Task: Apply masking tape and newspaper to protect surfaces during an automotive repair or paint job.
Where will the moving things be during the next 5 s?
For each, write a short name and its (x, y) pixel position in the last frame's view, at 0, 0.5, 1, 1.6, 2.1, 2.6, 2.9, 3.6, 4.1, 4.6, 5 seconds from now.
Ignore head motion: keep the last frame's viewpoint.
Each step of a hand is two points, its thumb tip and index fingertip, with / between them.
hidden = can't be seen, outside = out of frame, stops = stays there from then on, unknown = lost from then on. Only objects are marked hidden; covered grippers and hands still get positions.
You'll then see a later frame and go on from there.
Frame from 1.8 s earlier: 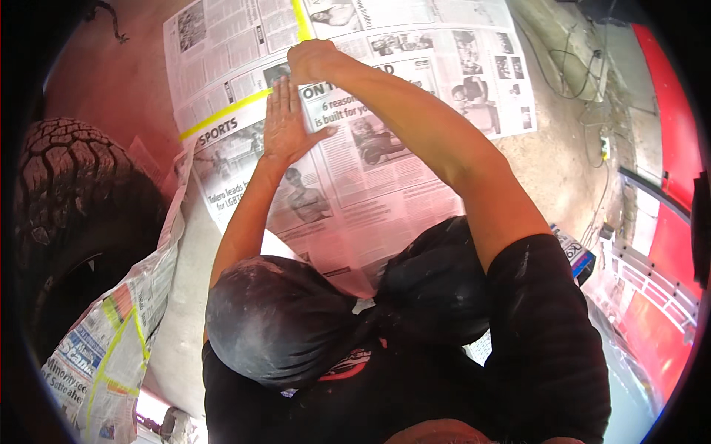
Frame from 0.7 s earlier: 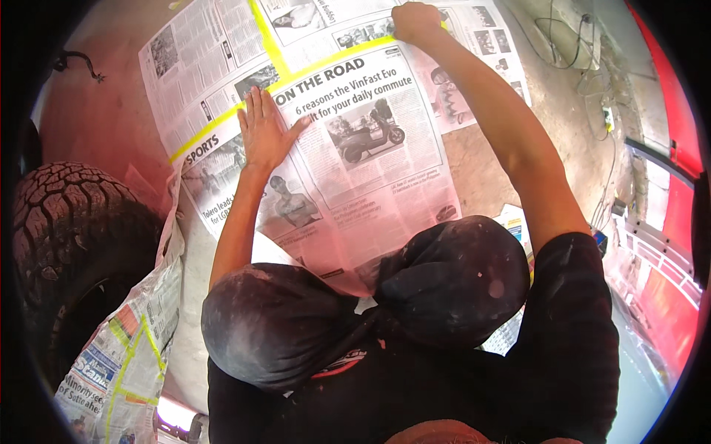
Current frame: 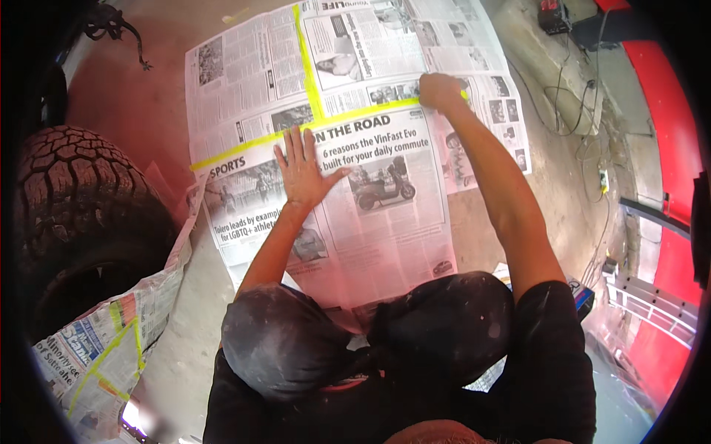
yellow masking tape roll: (461, 95) (473, 116) (456, 158) (442, 164) (457, 186) (481, 238) (581, 381) (517, 331) (466, 336) (521, 334) (552, 324)
newspaper sheet headed WORLD: hidden hidden hidden hidden (500, 346) (500, 346) (500, 346) (500, 346) (458, 334) (511, 321) (548, 314)
left hand: (349, 170)/(305, 130) (347, 168)/(306, 129) (306, 131)/(283, 101) (272, 275)/(230, 270) (329, 227)/(328, 215) (412, 236)/(414, 245) (447, 217)/(445, 225) (576, 231)/(569, 211) (539, 239)/(540, 220) (542, 265)/(544, 247) (574, 303)/(576, 254)
right hand: (426, 94)/(428, 94) (460, 93)/(470, 97) (435, 166)/(459, 145) (420, 171)/(433, 150) (456, 183)/(461, 174) (497, 232)/(501, 203) (588, 393)/(593, 389) (510, 329)/(494, 328) (442, 311)/(475, 317) (518, 322)/(507, 321) (603, 273)/(581, 266)

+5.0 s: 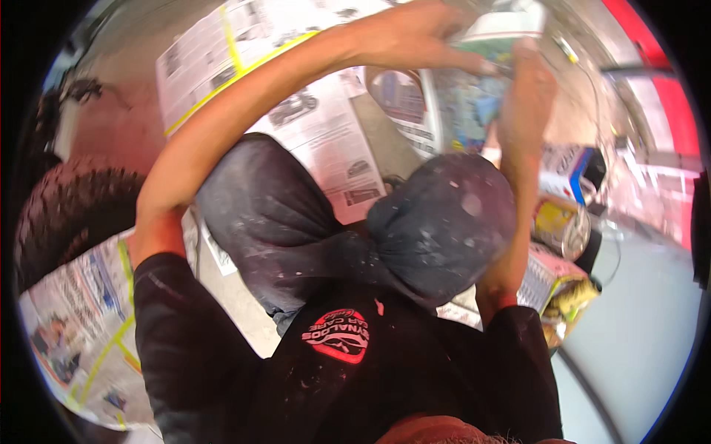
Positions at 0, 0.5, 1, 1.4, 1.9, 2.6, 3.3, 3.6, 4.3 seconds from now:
yellow masking tape roll: (542, 171) (559, 68) (549, 78) (544, 85) (619, 52) (575, 11) (529, 21) (564, 35) (610, 232)
newspaper sheet headed WORLD: (455, 100) (426, 93) (432, 84) (465, 87) (425, 80) (441, 78) (426, 79) (406, 61) (282, 56)
newspaper sheet headed NEWS: hidden hidden hidden hidden hidden hidden hidden (498, 55) (540, 140)
left hand: (489, 81)/(480, 53) (503, 71)/(482, 61) (469, 52)/(454, 44) (450, 73)/(448, 63) (464, 33)/(435, 31) (457, 28)/(458, 9) (470, 9)/(455, 6) outside (108, 45)/(104, 48)
right hand: (522, 52)/(500, 65) (518, 34)/(524, 31) (523, 55)/(514, 48) (511, 49)/(515, 62) (529, 13)/outside (512, 43)/outside (490, 13)/(495, 16) (532, 18)/(528, 21) (628, 214)/(624, 213)

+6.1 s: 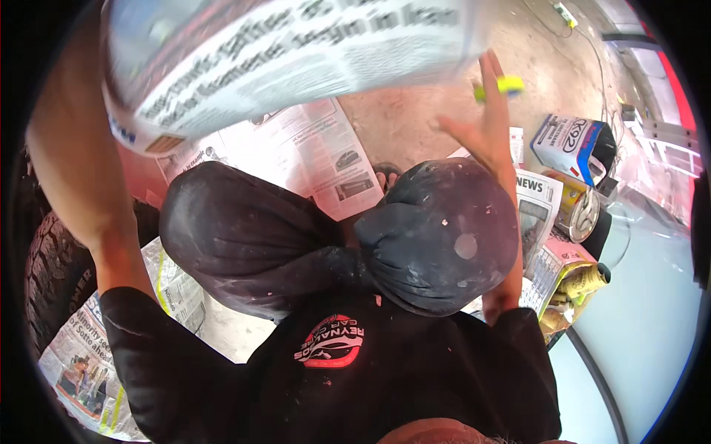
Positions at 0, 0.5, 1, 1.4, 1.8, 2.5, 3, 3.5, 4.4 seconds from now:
yellow masking tape roll: (500, 87) hidden hidden hidden hidden hidden hidden (476, 108) (473, 112)
newspaper sheet headed WORLD: hidden (374, 113) (384, 105) (403, 106) (402, 107) (398, 100) (403, 108) (400, 103) (392, 92)
right hand: (442, 118)/(483, 59) (441, 95)/(443, 95) (440, 115)/(444, 117) (461, 124)/(471, 124) (460, 127)/(469, 127) (456, 116)/(465, 118) (459, 116)/(462, 120) (458, 105)/(461, 111) (454, 109)/(465, 115)

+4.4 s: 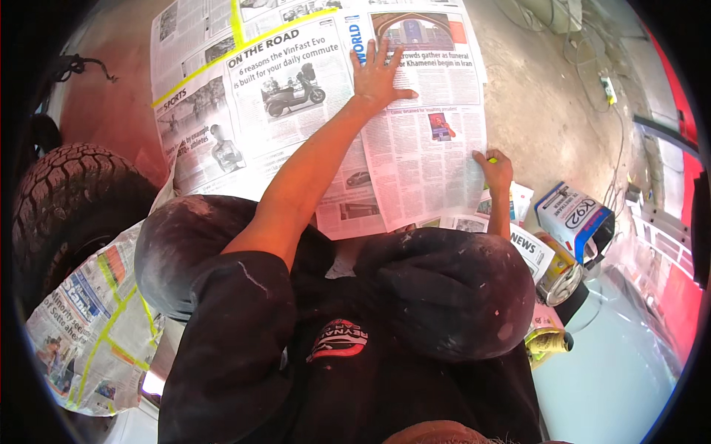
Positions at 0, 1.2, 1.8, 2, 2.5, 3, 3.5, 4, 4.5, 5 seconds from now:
yellow masking tape roll: (492, 161) (503, 159) (484, 110) (469, 88) (453, 67) (491, 32) hidden hidden hidden hidden
left hand: (417, 97)/(402, 47) (416, 96)/(399, 45) (442, 49)/(446, 60) (424, 30)/(462, 65) (426, 54)/(426, 51) outside/(292, 9) (337, 12)/(325, 17) (335, 19)/(324, 24) (327, 13)/(298, 3) (479, 43)/(460, 7)
right hand: (475, 153)/(483, 161) (491, 151)/(495, 155) (520, 94)/(501, 74) (492, 81)/(475, 53) (446, 73)/(445, 60) (483, 27)/(482, 21) (480, 6)/(488, 5) (467, 8)/(478, 6) (464, 10)/(473, 6) (465, 10)/(471, 9)

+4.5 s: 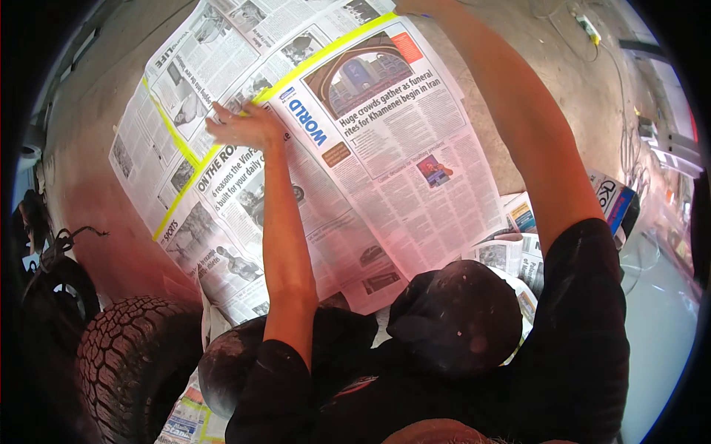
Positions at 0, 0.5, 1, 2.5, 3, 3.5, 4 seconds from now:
yellow masking tape roll: hidden hidden (455, 18) (478, 131) (480, 132) (480, 126) (485, 125)
left hand: (260, 92)/(225, 98) (436, 47)/(396, 11) (438, 51)/(405, 14) (398, 15)/(389, 11) (399, 16)/(386, 8) (431, 55)/(416, 27) (465, 140)/(461, 87)
right hand: (403, 9)/outside (403, 9)/(409, 2) (447, 0)/(442, 1) (457, 105)/(466, 116) (459, 105)/(464, 115) (458, 104)/(463, 114) (456, 91)/(462, 105)

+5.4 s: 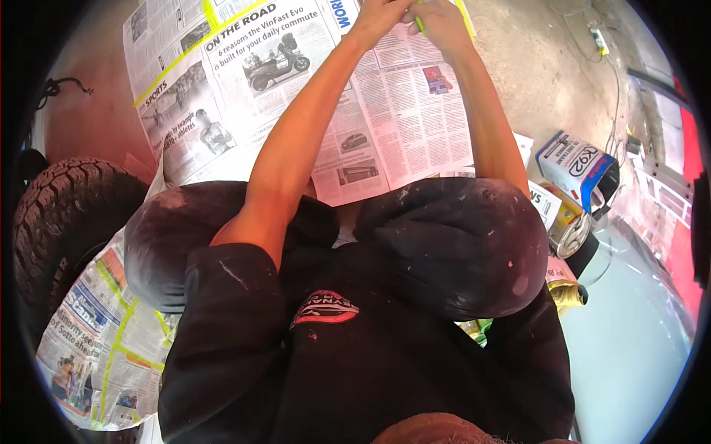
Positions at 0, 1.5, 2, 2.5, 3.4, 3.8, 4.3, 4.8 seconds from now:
yellow masking tape roll: (420, 20) (425, 74) (400, 40) (407, 30) (415, 40) (410, 55) (397, 167) (388, 163)
left hand: outside (337, 10)/outside (397, 21)/(401, 20) (396, 16)/(402, 12) outside (402, 12)/(393, 13) outside outside
right hand: (413, 5)/outside (419, 84)/(425, 65) (397, 47)/(409, 17) (403, 42)/(416, 9) (418, 49)/(409, 35) (408, 58)/(406, 45) (400, 148)/(396, 144) (382, 144)/(382, 148)

